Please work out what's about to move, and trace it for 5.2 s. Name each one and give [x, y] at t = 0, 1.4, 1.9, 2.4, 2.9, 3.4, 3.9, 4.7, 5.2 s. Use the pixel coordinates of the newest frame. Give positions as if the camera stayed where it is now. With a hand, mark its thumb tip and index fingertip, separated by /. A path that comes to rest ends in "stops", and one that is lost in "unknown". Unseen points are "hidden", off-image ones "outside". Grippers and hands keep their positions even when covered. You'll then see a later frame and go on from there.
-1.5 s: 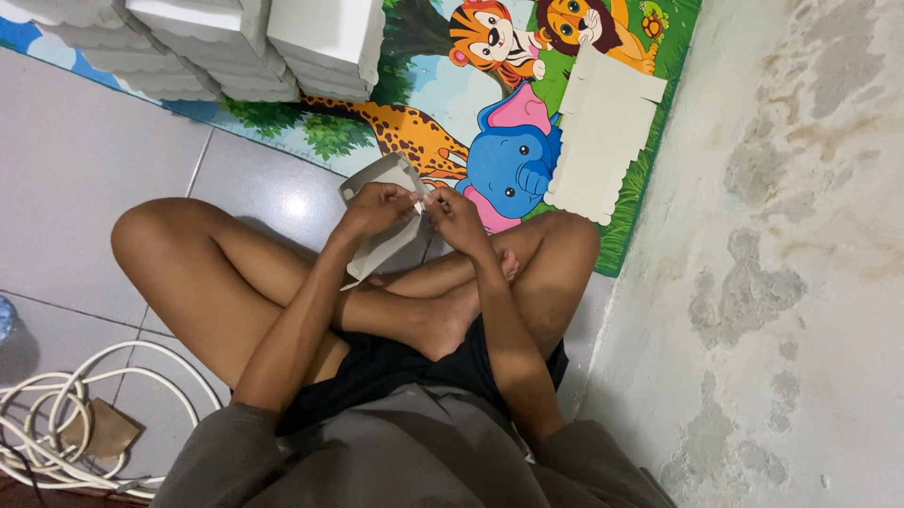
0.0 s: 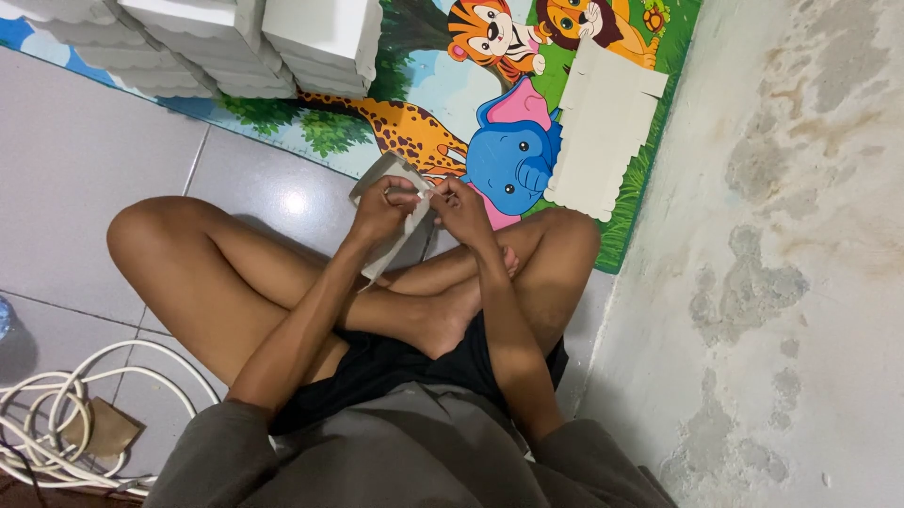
white scalloped cardboard box: [391, 214] [396, 219] [399, 225] [418, 231] [421, 250] [413, 192] [420, 199] [424, 206] [416, 210]
left hand: [412, 204]/[412, 187] [421, 208]/[416, 195] [429, 206]/[411, 195] [397, 165]/[428, 177] [435, 215]/[437, 213] [374, 156]/[377, 129] [387, 169]/[408, 144] [400, 167]/[415, 155] [379, 169]/[419, 165]
right hand: [429, 195]/[432, 199] [437, 197]/[429, 199] [431, 188]/[415, 179] [453, 181]/[443, 178] [432, 203]/[427, 192] [453, 175]/[462, 149] [459, 181]/[484, 145] [472, 177]/[471, 169] [461, 177]/[459, 166]

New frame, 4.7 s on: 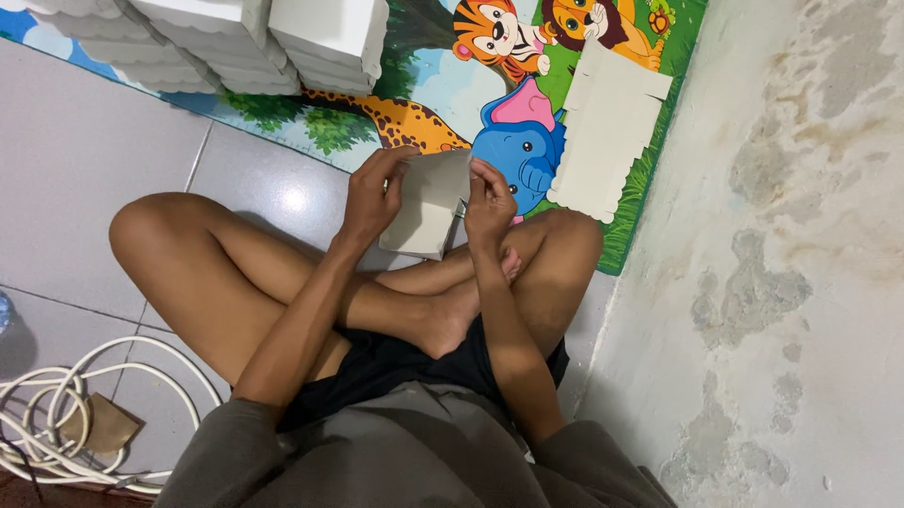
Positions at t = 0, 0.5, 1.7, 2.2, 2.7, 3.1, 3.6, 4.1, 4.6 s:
white scalloped cardboard box: [427, 202] [420, 206] [380, 181] [376, 181] [390, 193] [397, 202] [394, 195] [397, 201] [389, 198]
left hand: [404, 163]/[419, 150] [383, 164]/[423, 161] [419, 174]/[420, 170] [424, 178]/[430, 173] [427, 184]/[436, 179] [432, 185]/[428, 185] [423, 181]/[428, 189] [433, 183]/[433, 187] [424, 188]/[418, 200]
right hand: [475, 173]/[474, 166] [464, 174]/[463, 162] [435, 179]/[441, 175] [434, 181]/[439, 178] [442, 180]/[443, 179] [436, 188]/[439, 185] [426, 196]/[437, 191] [442, 187]/[441, 188] [430, 194]/[431, 198]

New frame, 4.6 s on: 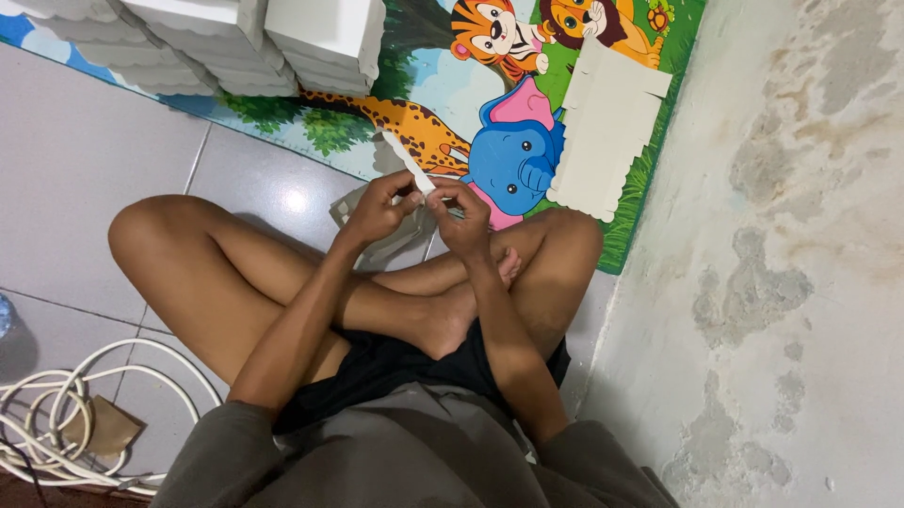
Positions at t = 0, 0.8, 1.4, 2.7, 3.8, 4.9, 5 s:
white scalloped cardboard box: [388, 200] [375, 207] [382, 232] [430, 133] [398, 134] stops
left hand: [423, 190]/[418, 201] [392, 160]/[399, 157] [432, 211]/[431, 197] [442, 203]/[442, 215] [427, 200]/[429, 198] [430, 191]/[431, 191] [427, 192]/[427, 193]
right hand: [430, 196]/[430, 200] [397, 229]/[410, 214] [432, 190]/[423, 185] [468, 195]/[470, 200] [440, 191]/[441, 193] [435, 186]/[441, 189] [432, 187]/[436, 189]

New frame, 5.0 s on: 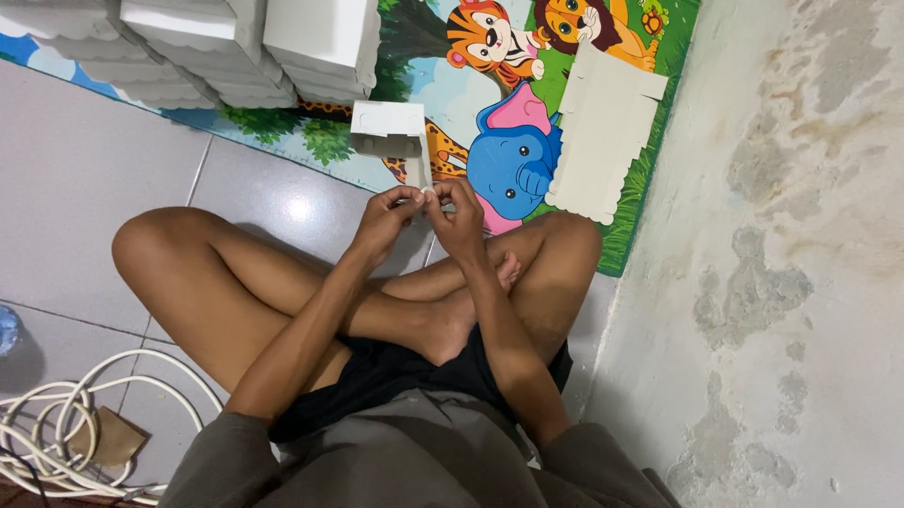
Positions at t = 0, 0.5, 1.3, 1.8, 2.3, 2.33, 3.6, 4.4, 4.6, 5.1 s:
white scalloped cardboard box: [397, 144] [388, 153] [397, 151] [382, 166] [377, 220] [379, 223] [409, 201] [412, 192] stops
left hand: [425, 198]/[425, 198] [431, 205]/[428, 193] [434, 210]/[434, 193] [433, 216]/[426, 202] [442, 213]/[443, 201] [440, 210]/[443, 202] [366, 188]/[387, 174] [387, 177]/[375, 176] [388, 185]/[377, 195] [379, 190]/[375, 198]
right hand: [430, 192]/[434, 195] [434, 196]/[435, 201] [436, 202]/[443, 204] [435, 206]/[441, 210] [461, 199]/[431, 193] [463, 201]/[427, 192] [445, 212]/[433, 175] [432, 197]/[456, 181] stops

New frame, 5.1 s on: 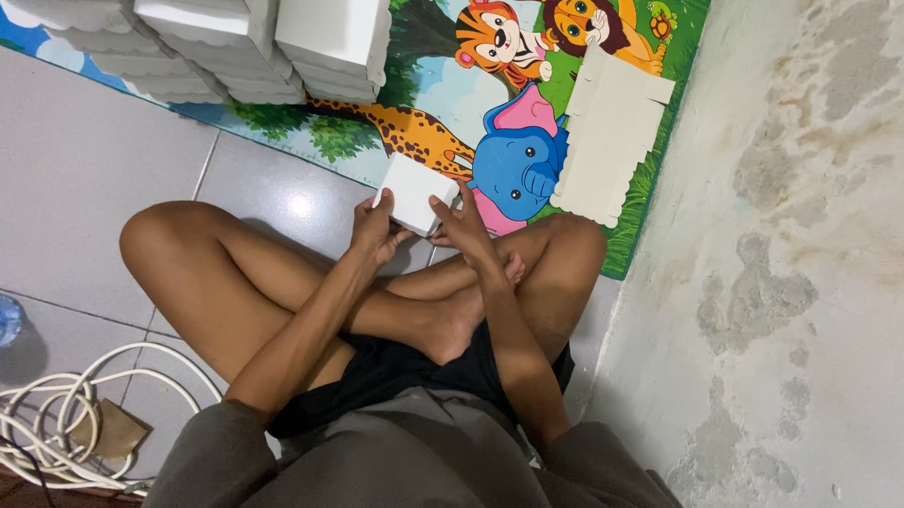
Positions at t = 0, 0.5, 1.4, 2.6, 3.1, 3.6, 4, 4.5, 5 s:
white scalloped cardboard box: [418, 193] [418, 189] [378, 134] [326, 18] stops
flat white cardboard box blank: [613, 135] [613, 135] [613, 135] [613, 135] [620, 131] [633, 105] [598, 109] [463, 129] [457, 138]
left hand: [383, 189]/[379, 198] [392, 191]/[364, 183] [340, 142]/[327, 98] [344, 148]/[342, 134] [412, 51]/[423, 24] [389, 49]/[405, 27] [471, 187]/[480, 182] [501, 192]/[479, 173] [470, 218]/[481, 194]
right hand: [431, 195]/[460, 184] [425, 199]/[460, 187] [416, 129]/[446, 89] [557, 146]/[617, 139] [563, 181]/[596, 171] [599, 167]/[604, 177] [569, 159]/[588, 171] [474, 208]/[494, 216] [462, 215]/[488, 227]

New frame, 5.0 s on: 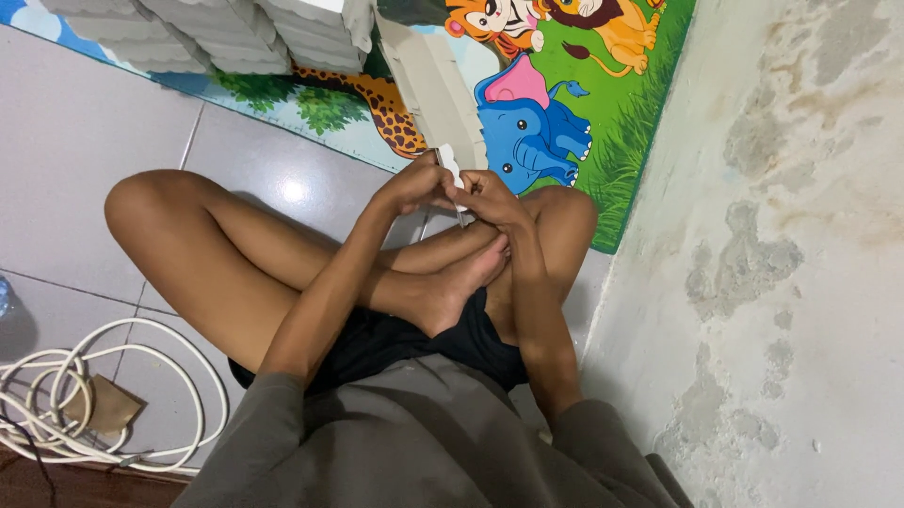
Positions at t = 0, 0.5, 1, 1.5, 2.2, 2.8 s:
flat white cardboard box blank: [438, 106] [440, 94] [448, 94] [433, 85] [379, 169] [457, 65]
flat white cardboard box blank: hidden [476, 129] [471, 97] [546, 111] [602, 111] [602, 111]
left hand: [452, 189]/[464, 164] [472, 178]/[451, 157] [449, 169]/[427, 131] [424, 166]/[400, 123] [345, 107]/[359, 104] [394, 121]/[407, 96]
right hand: [444, 185]/[470, 198] [467, 158]/[481, 182] [465, 174]/[476, 156] [551, 160]/[587, 140] [534, 118]/[546, 103] [483, 115]/[492, 111]

